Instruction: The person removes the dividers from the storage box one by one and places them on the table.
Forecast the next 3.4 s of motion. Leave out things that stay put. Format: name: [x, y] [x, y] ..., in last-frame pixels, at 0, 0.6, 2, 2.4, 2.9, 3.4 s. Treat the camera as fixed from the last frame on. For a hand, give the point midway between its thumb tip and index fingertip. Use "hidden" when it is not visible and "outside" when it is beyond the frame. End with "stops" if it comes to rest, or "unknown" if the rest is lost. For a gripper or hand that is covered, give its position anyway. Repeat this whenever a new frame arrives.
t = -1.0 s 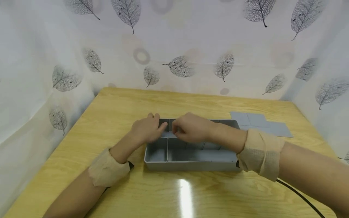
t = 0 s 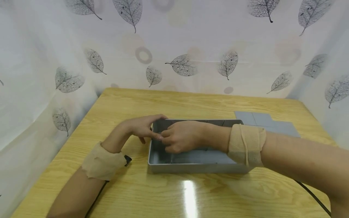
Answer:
right hand: [171, 148] [173, 147] [173, 149] [172, 153] [175, 152] [178, 137]

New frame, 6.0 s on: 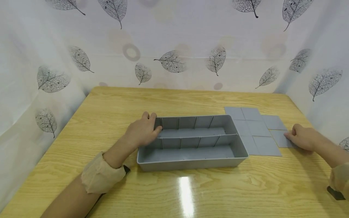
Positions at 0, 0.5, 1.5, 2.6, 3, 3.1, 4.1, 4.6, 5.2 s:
right hand: [289, 134] [289, 133] [286, 129] [273, 129] [273, 129] [273, 129] [292, 131] unknown

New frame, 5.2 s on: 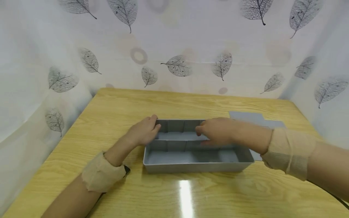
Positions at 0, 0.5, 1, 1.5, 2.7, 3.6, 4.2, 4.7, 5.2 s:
long gray slotted divider: [196, 145] [195, 145] [195, 145] [195, 145] [196, 135] [242, 78] [291, 109] [322, 128] [310, 136]
right hand: [201, 141] [197, 143] [200, 149] [199, 149] [203, 140] [248, 98] unknown

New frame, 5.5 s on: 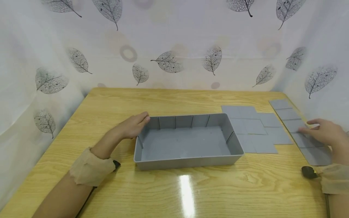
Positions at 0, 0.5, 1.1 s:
right hand: [308, 126] [301, 130] [300, 130]

